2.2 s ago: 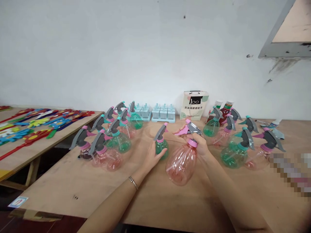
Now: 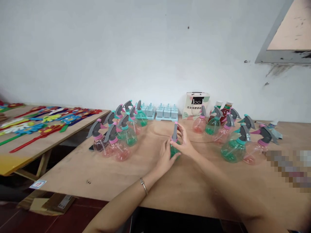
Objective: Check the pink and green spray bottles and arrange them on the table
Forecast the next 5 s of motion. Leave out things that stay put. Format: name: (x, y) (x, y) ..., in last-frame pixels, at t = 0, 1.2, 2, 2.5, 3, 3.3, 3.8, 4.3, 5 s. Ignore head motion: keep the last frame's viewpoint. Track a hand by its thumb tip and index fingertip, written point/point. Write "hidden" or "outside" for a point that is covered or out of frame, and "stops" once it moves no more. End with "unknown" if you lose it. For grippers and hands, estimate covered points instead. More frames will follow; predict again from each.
green spray bottle with pink collar: (174, 144) (188, 154) (190, 158) (185, 152) (186, 152) (190, 142) (201, 136) (206, 135) (216, 129)
pink spray bottle: (118, 146) (138, 150) (156, 144) (156, 144) (157, 144) (157, 145) (157, 145) stops
left hand: (178, 153)/(172, 138) (143, 145)/(136, 141) (159, 143)/(153, 135) (159, 143)/(155, 137) (161, 143)/(159, 139) (160, 143)/(158, 139) (161, 144)/(158, 139) (161, 144)/(158, 139) (164, 145)/(161, 140)
right hand: (172, 141)/(178, 125) (190, 124)/(187, 118) (189, 124)/(185, 124) (186, 124)/(182, 125) (188, 122)/(186, 125) (192, 119)/(189, 121) (199, 121)/(201, 125) (205, 122)/(208, 123) (205, 132)/(212, 121)

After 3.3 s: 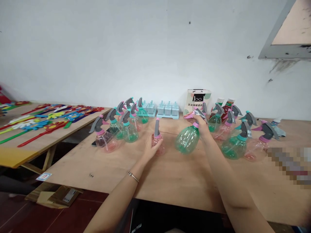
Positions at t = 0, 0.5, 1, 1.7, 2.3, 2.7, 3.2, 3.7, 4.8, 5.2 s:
green spray bottle with pink collar: (189, 135) (201, 131) (207, 130) (209, 128) stops
pink spray bottle: (157, 140) (158, 141) (158, 140) (160, 141) (166, 142) (182, 146) (197, 152) (195, 149) (194, 149) (193, 146)
green spray bottle with teal collar: (130, 129) (130, 129) (130, 129) (130, 129) (130, 129) (130, 129) (143, 133) (161, 138) stops
left hand: (161, 139)/(159, 135) (161, 139)/(159, 135) (162, 139)/(159, 135) (164, 141)/(161, 136) (172, 150)/(166, 136) (142, 131)/(134, 124) (145, 131)/(137, 127) (161, 139)/(159, 133) stops
right hand: (192, 114)/(190, 116) (200, 118)/(202, 122) (206, 118)/(209, 119) (205, 126)/(212, 116) (168, 139)/(170, 122) (179, 128)/(176, 123) (194, 123)/(188, 119) (198, 122)/(195, 120) (195, 124)/(188, 118) (196, 124)/(193, 122)

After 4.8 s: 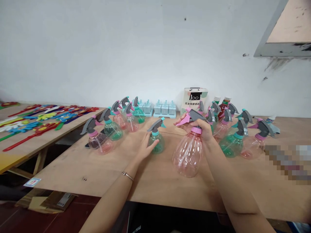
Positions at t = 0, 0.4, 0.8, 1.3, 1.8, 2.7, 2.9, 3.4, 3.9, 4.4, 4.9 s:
pink spray bottle: (189, 150) (189, 146) (215, 145) (213, 143) (216, 142) stops
green spray bottle with teal collar: (156, 139) (155, 140) (157, 140) (157, 140) (165, 144) (172, 145) (171, 144) (176, 142) stops
pink spray bottle: (131, 120) (131, 120) (131, 120) (131, 120) (131, 120) (141, 127) (143, 128) (155, 138) stops
left hand: (157, 140)/(156, 132) (157, 139)/(156, 132) (159, 140)/(157, 133) (159, 140)/(157, 133) (169, 149)/(164, 137) unknown
right hand: (191, 124)/(184, 117) (193, 123)/(189, 121) (214, 126)/(217, 134) (212, 128)/(217, 126) (168, 146)/(177, 129) (172, 127)/(167, 121) (175, 126)/(168, 117) (182, 123)/(174, 113) (185, 124)/(181, 121) (179, 125)/(174, 120) (178, 125)/(172, 122)

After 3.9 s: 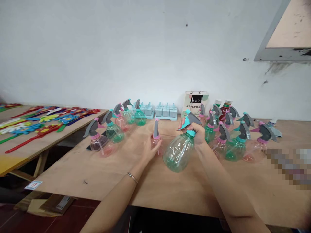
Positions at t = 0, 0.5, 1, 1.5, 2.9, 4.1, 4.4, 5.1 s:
green spray bottle with teal collar: (180, 148) (179, 149) (179, 147) (178, 144) (185, 120) (185, 110) stops
pink spray bottle: (156, 141) (156, 142) (157, 141) (157, 141) (157, 142) (176, 142) (172, 141) (178, 139)
green spray bottle with teal collar: (139, 115) (139, 115) (139, 115) (139, 115) (139, 115) (139, 115) (139, 114) (158, 141)
left hand: (161, 140)/(157, 135) (161, 140)/(157, 135) (160, 140)/(157, 136) (161, 141)/(157, 136) (160, 141)/(158, 136) (142, 112)/(133, 108) (143, 113)/(138, 111) (163, 143)/(158, 138)
right hand: (187, 128)/(183, 124) (182, 129)/(177, 124) (180, 128)/(174, 126) (181, 126)/(176, 124) (180, 116)/(190, 112) (179, 121)/(176, 121) (177, 123)/(177, 125) (181, 117)/(178, 121)

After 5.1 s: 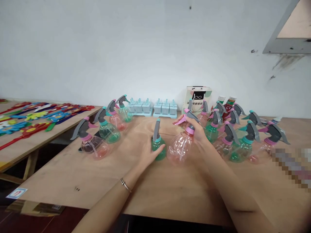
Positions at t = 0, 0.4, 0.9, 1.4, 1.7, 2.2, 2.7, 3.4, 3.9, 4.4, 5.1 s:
pink spray bottle: (181, 143) (182, 146) (182, 145) (186, 134) (194, 133) (194, 129) stops
green spray bottle with teal collar: (158, 144) (158, 145) (157, 145) (157, 145) (157, 145) (157, 145) (163, 149) (176, 150) (178, 152) (175, 150) (175, 150)
pink spray bottle: (93, 144) (93, 144) (93, 144) (93, 144) (93, 144) (93, 144) (93, 144) (105, 144) (148, 143) stops
left hand: (163, 144)/(158, 139) (162, 145)/(157, 137) (161, 145)/(157, 137) (161, 145)/(156, 138) (161, 145)/(157, 138) (162, 146)/(156, 136) (169, 154)/(164, 140) (111, 133)/(105, 135) (154, 140)/(151, 136) stops
right hand: (184, 117)/(181, 121) (182, 118)/(179, 121) (183, 119)/(180, 122) (187, 116)/(186, 116) (193, 115)/(193, 118) (194, 118)/(207, 112) (153, 140)/(156, 127) (177, 124)/(173, 119) (180, 123)/(178, 124) (179, 120)/(177, 122) (180, 117)/(176, 125)

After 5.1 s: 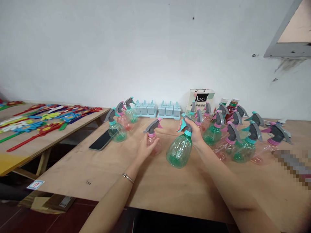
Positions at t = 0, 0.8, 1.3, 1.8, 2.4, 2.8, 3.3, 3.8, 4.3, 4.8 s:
green spray bottle with teal collar: (180, 146) (195, 146) (202, 142) (205, 142) stops
pink spray bottle: (153, 140) (153, 141) (154, 142) (164, 141) (174, 143) (174, 148) (172, 146) (170, 144) (169, 143) (172, 139)
green spray bottle with teal collar: (116, 129) (116, 129) (116, 129) (116, 129) (116, 128) (133, 131) (142, 133) stops
left hand: (158, 139)/(154, 135) (158, 139)/(154, 135) (158, 139)/(155, 135) (166, 146)/(164, 137) (124, 129)/(104, 127) (140, 132)/(128, 125) (149, 135)/(139, 129) stops
right hand: (184, 117)/(181, 124) (192, 130)/(191, 129) (203, 127)/(214, 119) (157, 142)/(166, 124) (174, 124)/(171, 122) (173, 122)/(171, 124) unknown

